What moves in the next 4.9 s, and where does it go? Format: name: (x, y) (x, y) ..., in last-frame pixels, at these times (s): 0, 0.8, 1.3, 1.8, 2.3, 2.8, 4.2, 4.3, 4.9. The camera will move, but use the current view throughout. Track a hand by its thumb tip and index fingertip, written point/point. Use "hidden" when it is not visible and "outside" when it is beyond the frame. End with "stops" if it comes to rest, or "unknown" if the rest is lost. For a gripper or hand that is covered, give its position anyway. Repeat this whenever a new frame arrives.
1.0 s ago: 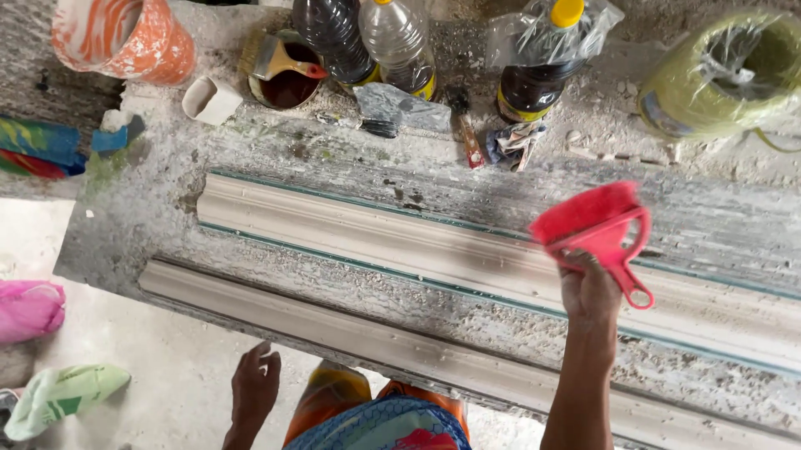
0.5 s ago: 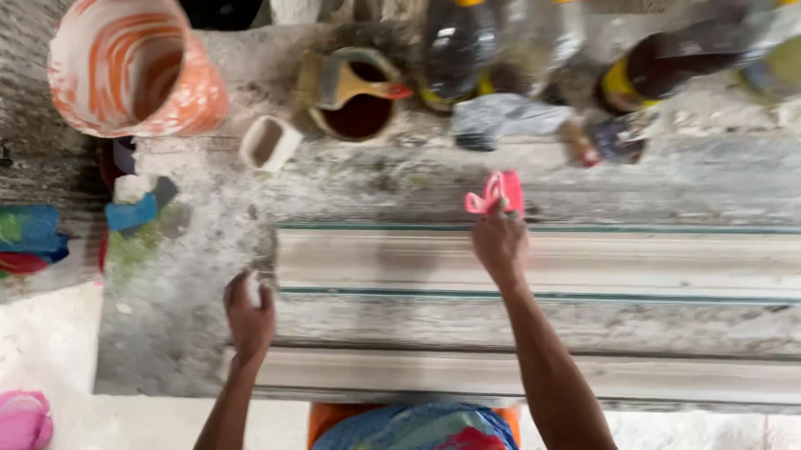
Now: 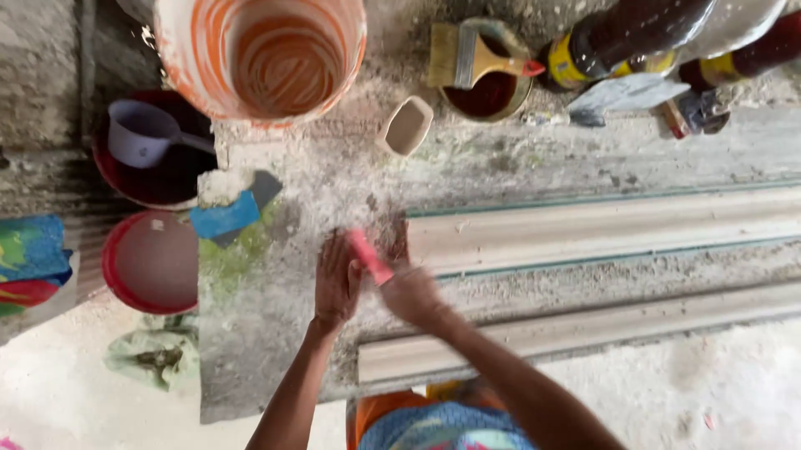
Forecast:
red plastic hand brush: (368, 257) (382, 213) (329, 218) (487, 271) (311, 318) (336, 295) (285, 245) (261, 276) (285, 331)
left hand: (356, 264)/(346, 237) (322, 301)/(317, 275) (289, 347)/(266, 325) (294, 357)/(262, 336) (322, 353)/(305, 314) (301, 317)/(281, 281) (255, 322)/(233, 295) (248, 322)/(226, 295) (262, 334)/(256, 302)
right hand: (387, 273)/(392, 258) (375, 256)/(382, 230) (331, 264)/(320, 235) (459, 296)/(458, 275) (325, 341)/(329, 308) (332, 323)/(335, 291) (290, 273)/(271, 252) (275, 296)/(246, 273) (295, 356)/(302, 330)

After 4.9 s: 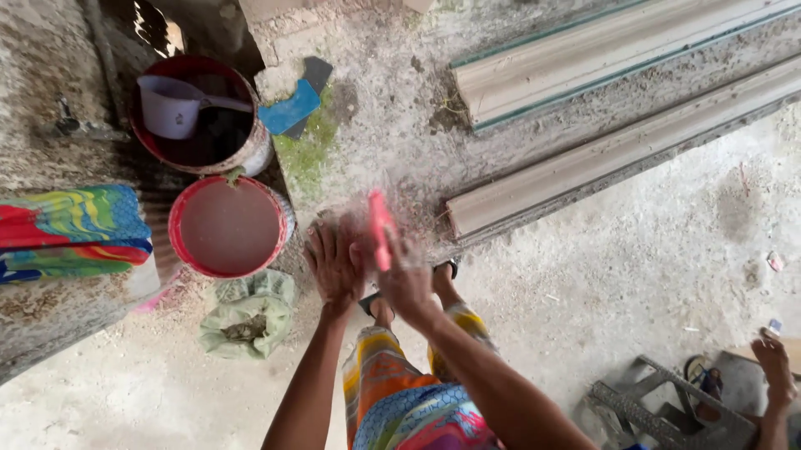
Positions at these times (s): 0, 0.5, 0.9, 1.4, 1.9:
red plastic hand brush: (379, 229) (427, 210) (370, 205) (414, 204) (309, 323)
left hand: (355, 243)/(339, 220) (357, 248)/(344, 223) (359, 255)/(343, 228) (327, 252)/(305, 235) (289, 313)/(293, 294)
right hand: (395, 255)/(397, 221) (410, 235)/(421, 205) (370, 235)/(373, 196) (407, 240)/(405, 220) (322, 342)/(314, 319)

